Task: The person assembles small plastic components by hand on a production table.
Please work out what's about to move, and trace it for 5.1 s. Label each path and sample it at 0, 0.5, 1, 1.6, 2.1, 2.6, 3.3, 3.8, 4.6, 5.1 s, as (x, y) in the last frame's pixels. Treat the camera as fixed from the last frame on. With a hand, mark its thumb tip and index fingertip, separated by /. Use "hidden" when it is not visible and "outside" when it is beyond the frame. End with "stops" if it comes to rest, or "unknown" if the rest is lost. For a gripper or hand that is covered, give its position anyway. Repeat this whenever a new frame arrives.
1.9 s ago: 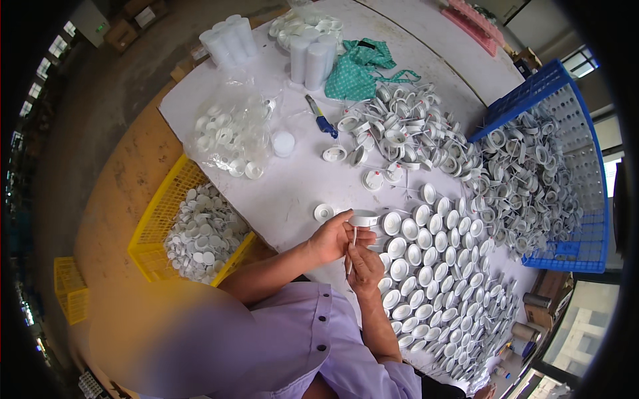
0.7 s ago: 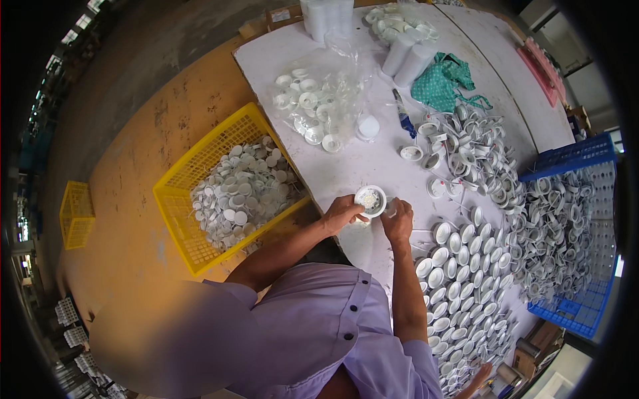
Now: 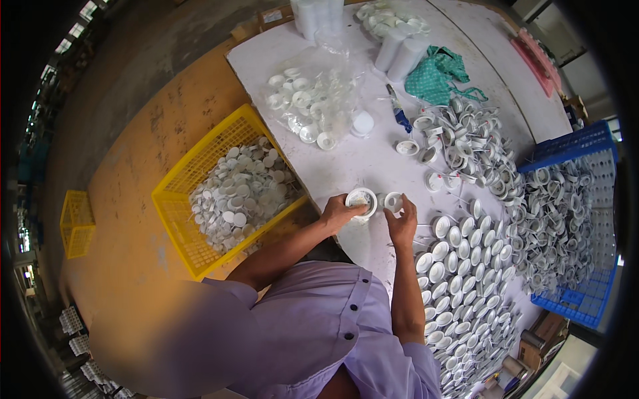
white lamp housing with wire: (360, 202) (370, 210) (377, 213) (381, 215) (381, 216) (380, 217) (381, 220) (389, 227) (460, 208) (458, 208)
white reflector cup: (393, 201) (372, 209) (377, 213) (381, 215) (381, 216) (379, 217) (380, 220) (388, 227) (460, 208) (458, 208)
left hand: (364, 206)/(364, 201) (364, 196)/(371, 207) (372, 218)/(372, 214) (373, 221)/(374, 214) (376, 224)/(374, 215) (375, 222)/(373, 217) (372, 224)/(374, 219) (380, 232)/(381, 229) (416, 218)/(414, 209) (406, 223)/(405, 219)
right hand: (386, 212)/(401, 194) (370, 224)/(384, 198) (380, 214)/(386, 206) (389, 218)/(398, 208) (393, 216)/(397, 214) (391, 217)/(395, 216) (388, 221)/(394, 219) (381, 242)/(400, 215) (451, 215)/(464, 200) (454, 203)/(467, 195)

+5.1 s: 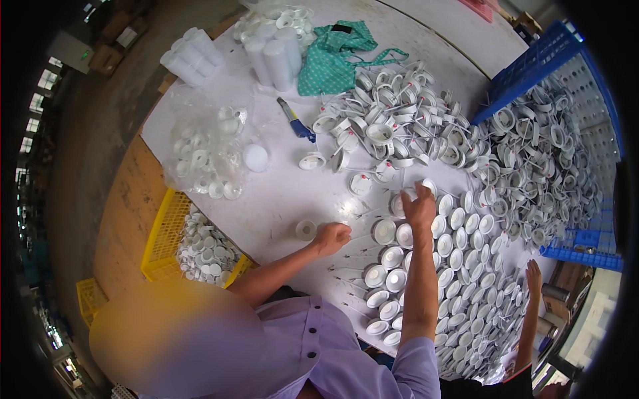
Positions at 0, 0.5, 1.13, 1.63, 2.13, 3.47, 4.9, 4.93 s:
white lamp housing with wire: hidden (412, 165) (423, 194) (357, 251) (338, 239) (299, 249) (336, 263) (338, 262)
white reflector cup: (306, 229) (306, 229) (306, 229) (306, 229) (306, 229) (299, 252) (336, 263) (338, 262)
left hand: (348, 239)/(348, 234) (368, 213)/(378, 206) (390, 206)/(389, 190) (344, 259)/(352, 253) (325, 254)/(331, 244) (295, 255)/(300, 252) (327, 262)/(325, 263) (329, 263)/(325, 264)
right hand: (399, 198)/(413, 183) (407, 162)/(406, 165) (428, 205)/(435, 189) (369, 241)/(367, 223) (341, 244)/(341, 235) (301, 266)/(305, 240) (323, 279)/(347, 254) (326, 280)/(350, 255)

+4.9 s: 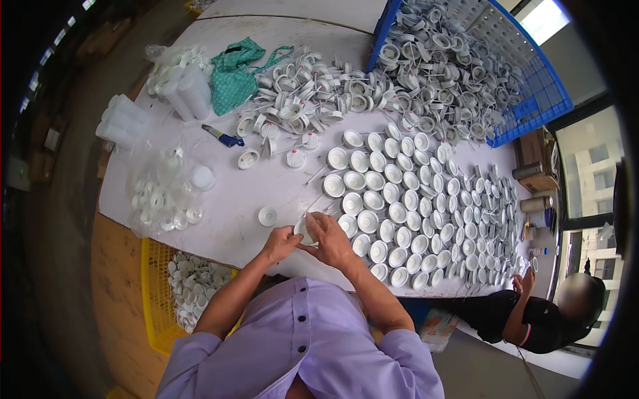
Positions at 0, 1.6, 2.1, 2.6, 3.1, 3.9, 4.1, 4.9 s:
white lamp housing with wire: (307, 228) (448, 172) hidden hidden hidden hidden hidden hidden
white lamp housing with wire: (296, 159) (296, 159) (296, 159) (290, 163) (277, 205) (265, 217) (262, 220) (244, 234)
white reflector cup: (307, 228) (449, 171) hidden hidden hidden hidden hidden hidden
left hand: (300, 235)/(298, 239) (309, 247)/(311, 244) (297, 252)/(297, 248) (276, 244)/(284, 245) (264, 208)/(288, 207) (260, 231)/(261, 216) (256, 233)/(257, 220) (243, 244)/(246, 238)
right hand: (303, 247)/(311, 213) (441, 175)/(455, 175) (343, 155)/(347, 146) (295, 160)/(296, 155) (291, 236)/(280, 228) (271, 217)/(275, 213) (265, 217)/(269, 218) (277, 224)/(277, 203)

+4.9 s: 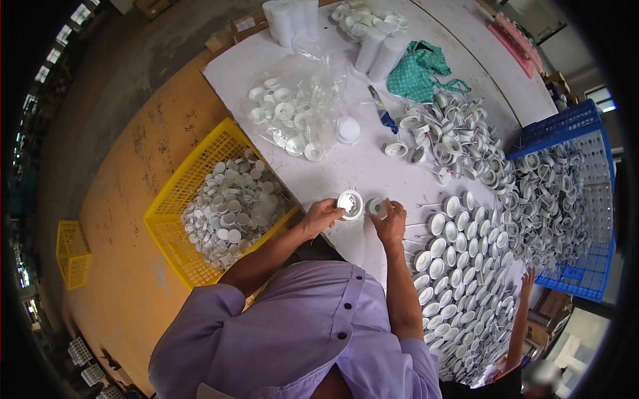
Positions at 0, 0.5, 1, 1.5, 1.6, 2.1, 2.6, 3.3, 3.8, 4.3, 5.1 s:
white lamp housing with wire: (349, 204) (367, 212) (376, 219) (379, 223) (382, 225) (394, 234) (478, 284) (487, 299) hidden hidden hidden
white lamp housing with wire: (443, 177) (443, 177) (443, 177) (443, 177) (443, 177) (443, 177) (443, 177) (443, 177) (443, 177) (441, 176) (409, 204)
white reflector cup: (377, 207) (378, 216) (376, 219) (378, 223) (381, 225) (392, 233) (477, 283) (486, 299) hidden hidden hidden
left hand: (343, 212)/(346, 209) (360, 214)/(362, 214) (372, 221)/(372, 221) (372, 225)/(375, 222) (373, 226)/(376, 225) (381, 234)/(380, 236) (394, 241)/(395, 239) (379, 247)/(380, 247) (380, 251)/(380, 250) (366, 243)/(365, 242) (402, 205)/(411, 208)
right hand: (373, 216)/(387, 201) (370, 228)/(388, 207) (387, 225)/(397, 213) (388, 227)/(390, 223) (391, 230)/(393, 226) (384, 249)/(410, 227) (470, 282)/(483, 286) (484, 295)/(488, 303) (492, 261)/(497, 260) (450, 175)/(448, 174) (384, 247)/(386, 235)

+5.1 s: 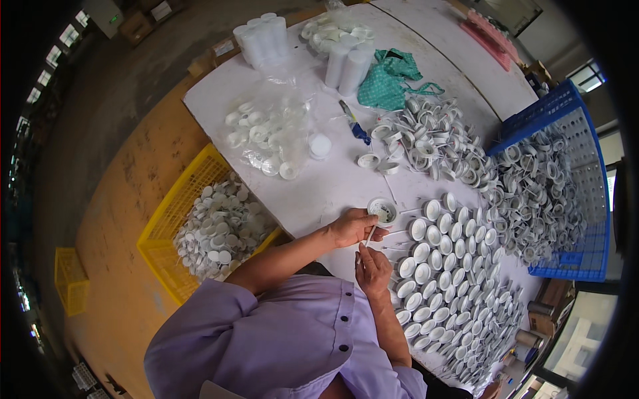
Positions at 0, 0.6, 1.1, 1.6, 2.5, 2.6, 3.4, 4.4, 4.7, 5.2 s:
white lamp housing with wire: (382, 212) (334, 208) (328, 215) (338, 221) (359, 235) (360, 236) (382, 254) (476, 309) (474, 309) hidden
white reflector cup: hidden hidden (359, 221) (367, 228) (359, 235) (360, 236) (382, 254) (476, 309) (474, 309) hidden
left hand: (375, 215)/(386, 217) (331, 219)/(336, 211) (334, 217)/(334, 210) (339, 218)/(341, 218) (353, 239)/(359, 233) (354, 240)/(361, 234) (374, 256)/(377, 252) (371, 267)/(371, 262) (372, 265)/(372, 261) (362, 269)/(365, 265)

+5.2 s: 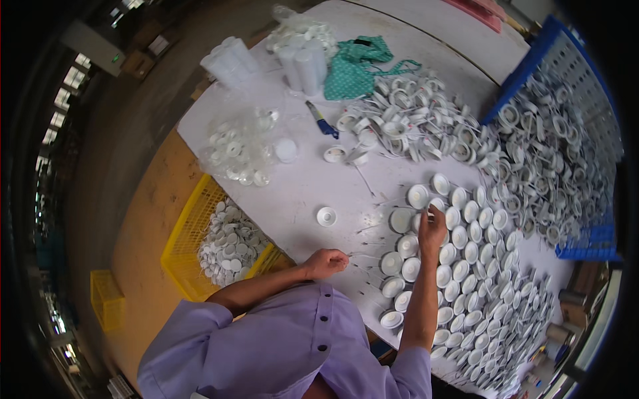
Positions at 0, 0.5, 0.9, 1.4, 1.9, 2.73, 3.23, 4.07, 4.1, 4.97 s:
white lamp housing with wire: (357, 157) (364, 165) (324, 205) (315, 212) (291, 200) (284, 210) (296, 218) (320, 226) (322, 228) (401, 276)
white reflector cup: (326, 215) (326, 215) (327, 216) (328, 217) (330, 217) (329, 219) (300, 219) (326, 226) (328, 228) (399, 274)
left hand: (343, 268)/(347, 263) (301, 249)/(305, 247) (319, 200)/(338, 207) (323, 230)/(327, 211) (298, 209)/(303, 199) (300, 214)/(300, 207) (300, 211)/(312, 219) (322, 233)/(329, 228) (323, 234)/(331, 230) (367, 264)/(370, 263)
right hand: (424, 213)/(430, 207) (367, 182)/(372, 182) (336, 231)/(336, 229) (319, 237)/(317, 242) (332, 227)/(344, 211) (329, 227)/(340, 213) (302, 232)/(311, 209) (334, 230)/(344, 226) (335, 232)/(346, 227) (385, 282)/(415, 269)

